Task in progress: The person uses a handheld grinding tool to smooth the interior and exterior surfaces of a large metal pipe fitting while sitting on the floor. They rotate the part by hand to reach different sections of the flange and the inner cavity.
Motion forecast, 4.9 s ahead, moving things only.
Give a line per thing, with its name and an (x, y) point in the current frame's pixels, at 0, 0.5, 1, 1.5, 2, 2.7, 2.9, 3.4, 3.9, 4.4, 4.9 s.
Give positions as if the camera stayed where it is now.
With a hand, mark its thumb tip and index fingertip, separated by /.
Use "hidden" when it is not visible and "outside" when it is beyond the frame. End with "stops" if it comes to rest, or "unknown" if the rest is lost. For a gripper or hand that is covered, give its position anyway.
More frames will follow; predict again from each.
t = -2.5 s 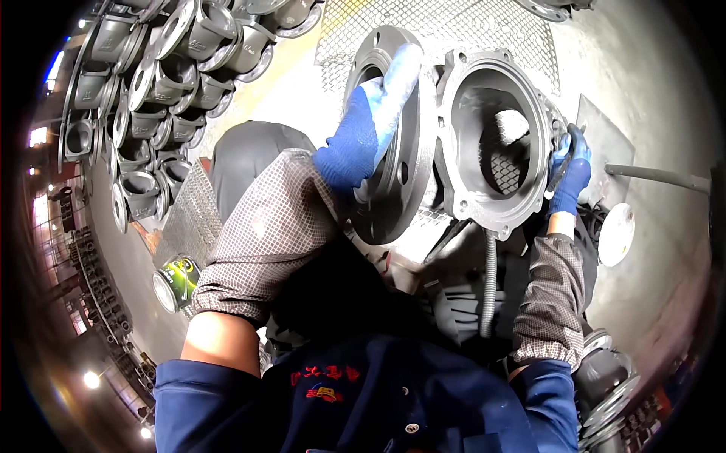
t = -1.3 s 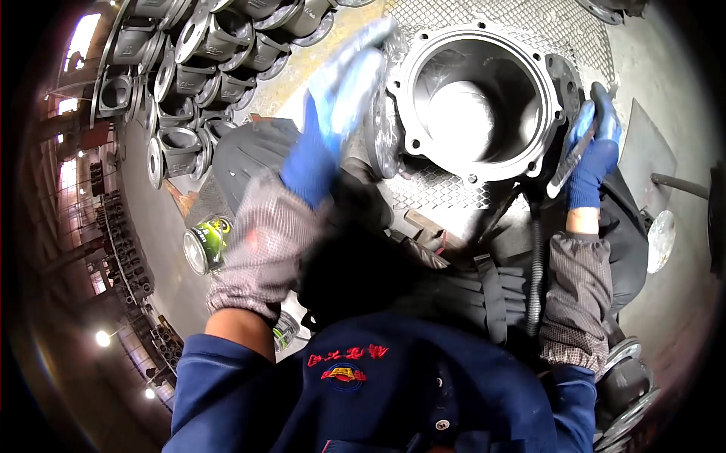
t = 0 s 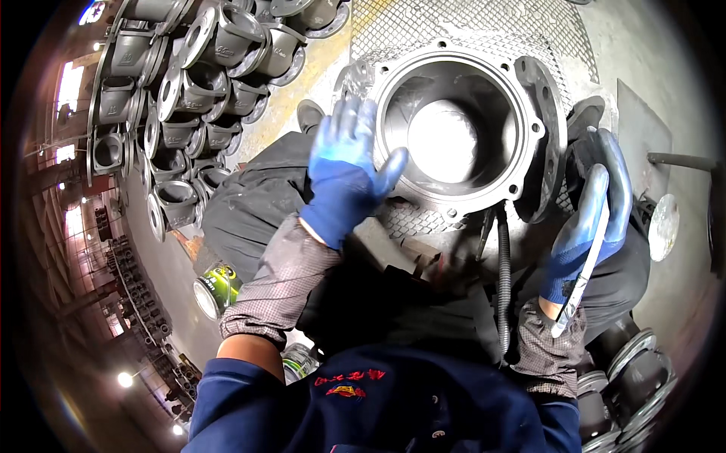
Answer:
pencil grinder with ribbed hose: (501, 226) (501, 226) (501, 226) (528, 245) (462, 282) (516, 252) (531, 227) (443, 256) (405, 236) (412, 224) (402, 206)
long thin flat metal file: (586, 266) (599, 260) (592, 247) (594, 270) (610, 332) (541, 194) (580, 178) (531, 237) (487, 167) (456, 161) (447, 165)
left hand: (399, 151)/(392, 119) (417, 169)/(414, 141) (473, 230)/(460, 239) (527, 226)/(521, 241) (473, 274)/(486, 280) (519, 365)/(531, 346) (485, 304)/(510, 324) (359, 185)/(433, 190) (346, 161)/(396, 172) (355, 156)/(393, 159) (370, 165)/(373, 141)
right hand: (598, 172)/(610, 147) (613, 180)/(615, 154) (608, 170)/(613, 140) (606, 181)/(615, 152) (635, 254)/(640, 221) (506, 250)/(515, 215) (540, 242)/(561, 207) (513, 343)/(537, 275) (502, 184)/(466, 144) (457, 210)/(449, 185) (425, 221)/(430, 205)

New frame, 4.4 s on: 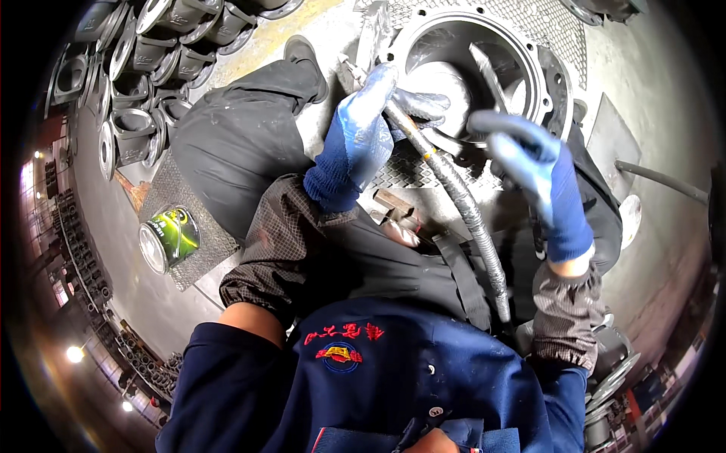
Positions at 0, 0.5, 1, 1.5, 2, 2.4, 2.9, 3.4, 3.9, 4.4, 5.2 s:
pencil grinder with ribbed hose: (431, 159) (426, 139) (431, 146) (435, 134) (471, 96) (506, 15) (487, 4) (475, 0) (474, 0) (508, 5) (466, 165)
long thin flat metal file: (499, 102) (489, 104) hidden hidden hidden outside outside outside outside outside (541, 155)
left hand: (389, 76)/(422, 91) (405, 87)/(407, 68) (422, 108)/(427, 74) (434, 78)/(442, 100) (438, 47)/(458, 57) (442, 58)/(459, 47) (464, 72)/(476, 75) (467, 71)/(471, 76) (466, 74)/(473, 75) (468, 78)/(479, 84) (462, 120)/(487, 143)
right hand: (494, 147)/(484, 124) (456, 154)/(461, 139) (416, 159)/(424, 165) (429, 149)/(431, 159) (459, 124)/(489, 74) outside outside outside outside outside (538, 184)/(546, 135)

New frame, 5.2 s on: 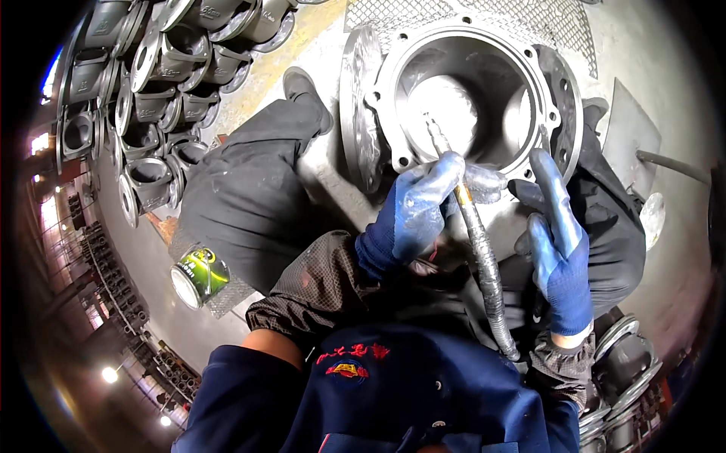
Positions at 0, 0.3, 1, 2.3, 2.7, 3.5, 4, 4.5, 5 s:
large gray flanged metal pipe fitting: (459, 104) (459, 104) (459, 104) (450, 99) (447, 100) (439, 103) (455, 81) (455, 64) (458, 104)
pencil grinder with ribbed hose: (465, 202) (465, 227) (477, 266) (525, 219) (517, 198) (587, 211) (585, 134) (591, 91) (587, 184)
long thin flat metal file: (542, 187) (530, 222) (514, 220) (541, 201) (533, 168) (614, 201) (597, 114) (609, 74) (617, 147)
left hand: (454, 160)/(485, 176) (468, 213)/(478, 200) (475, 237)/(483, 243) (508, 161)/(512, 162) (459, 117)/(470, 107) (331, 110)/(340, 100) (344, 39)/(351, 40) outside/(368, 8) (339, 95)/(342, 80)
right hand: (540, 219)/(547, 164) (525, 250)/(529, 196) (509, 262)/(488, 223) (528, 212)/(535, 182) (518, 192)/(527, 167) (592, 209)/(591, 187) (581, 119)/(595, 116) (587, 82)/(598, 79) (587, 174)/(594, 148)

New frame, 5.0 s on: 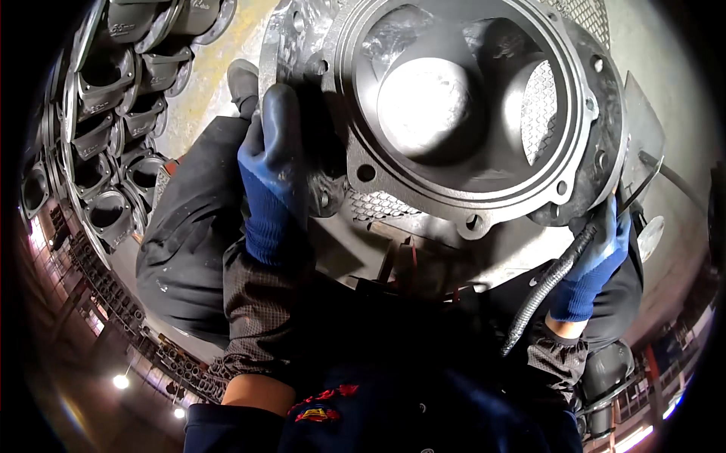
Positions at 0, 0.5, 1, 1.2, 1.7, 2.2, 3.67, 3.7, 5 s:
large gray flanged metal pipe fitting: (448, 108) (440, 150) (443, 150) (447, 138) (440, 154) (439, 151) (460, 136) (450, 139) (442, 142)
pencil grinder with ribbed hose: (594, 226) (570, 268) (575, 265) (582, 252) (560, 289) (560, 295) (610, 213) (601, 206) (503, 207)
long thin flat metal file: (638, 193) (631, 194) (624, 195) (626, 194) hidden hidden (667, 211) (655, 207) (471, 160)
left hand: (283, 119)/(286, 91) (303, 199)/(290, 178) (291, 186)/(273, 167) (286, 176)/(261, 151) (297, 235)/(274, 194) (289, 228)/(271, 199) (220, 189)/(225, 177) (238, 178)/(240, 165) (241, 93)/(236, 82)
right hand: (597, 215)/(611, 185) (564, 241)/(582, 223) (568, 237)/(589, 211) (579, 230)/(596, 203) (572, 249)/(586, 222) (569, 252)/(585, 225) (620, 228)/(610, 188) (618, 227)/(605, 191) (487, 196)/(484, 179)

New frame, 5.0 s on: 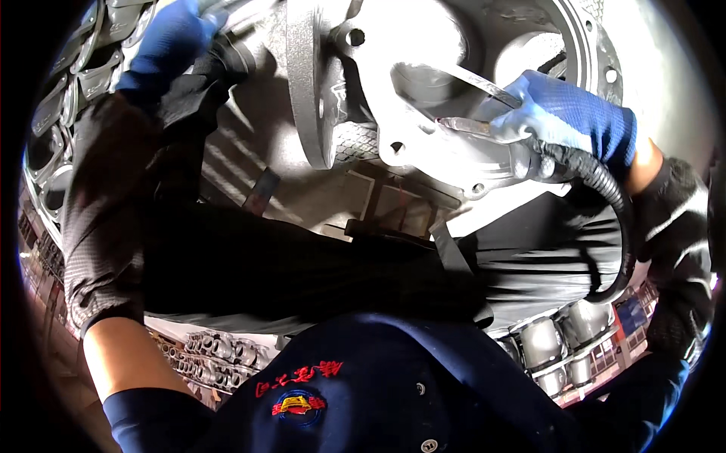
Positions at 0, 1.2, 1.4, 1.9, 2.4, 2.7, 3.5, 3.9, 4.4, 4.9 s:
large gray flanged metal pipe fitting: (459, 74) (459, 74) (459, 74) (459, 74) (459, 74) (459, 74) (459, 74) (459, 74) (459, 74) (490, 58)
pencil grinder with ribbed hose: (528, 143) (643, 153) (644, 171) (644, 187) (649, 187) (652, 187) (642, 208) (628, 170) (577, 144) (576, 145)
long thin flat metal file: (497, 93) hidden hidden hidden (667, 218) (675, 212) (673, 213) (661, 181) (616, 140) (627, 136)
small gray piece of sandpaper: (233, 16) hidden hidden hidden (451, 77) (479, 8) (454, 219) outside (235, 30) (280, 4)
left hand: (234, 10)/(228, 2) (431, 127)/(437, 128) (437, 131)/(444, 136) (428, 98)/(429, 98) (468, 45)/(467, 42) (496, 13)/(492, 7) (425, 227)/(466, 204) (215, 4)/outside (272, 78)/(266, 49) (309, 40)/(302, 34)
right hand: (516, 128)/(505, 115) (657, 182)/(647, 151) (641, 196)/(647, 170) (650, 206)/(647, 175) (660, 200)/(647, 164) (649, 211)/(653, 182) (649, 212)/(648, 186) (644, 178)/(625, 148) (590, 136)/(581, 126) (594, 125)/(587, 111)

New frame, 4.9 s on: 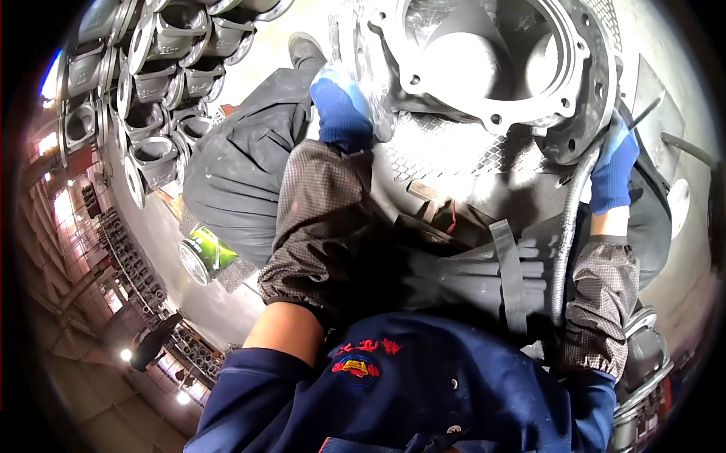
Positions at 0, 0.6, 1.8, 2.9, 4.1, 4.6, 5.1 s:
large gray flanged metal pipe fitting: (482, 62) (476, 7) outside (471, 7) outside outside outside
pencil grinder with ribbed hose: (599, 142) (624, 63) (549, 24) (568, 94) (608, 23) outside outside
long thin flat metal file: (642, 116) (655, 60) (577, 11) (600, 78) (631, 18) outside hidden
small gray piece of sandpaper: (334, 43) outside hidden outside outside (542, 19) (526, 81)
left hand: (355, 68)/(352, 65) outside outside outside outside (504, 26)/(530, 9) (497, 69)/(505, 59)
right hand: (608, 114)/(601, 105) (620, 45)/(624, 46) (552, 18)/(545, 9) (569, 87)/(570, 72) (607, 15)/(627, 11) outside unknown

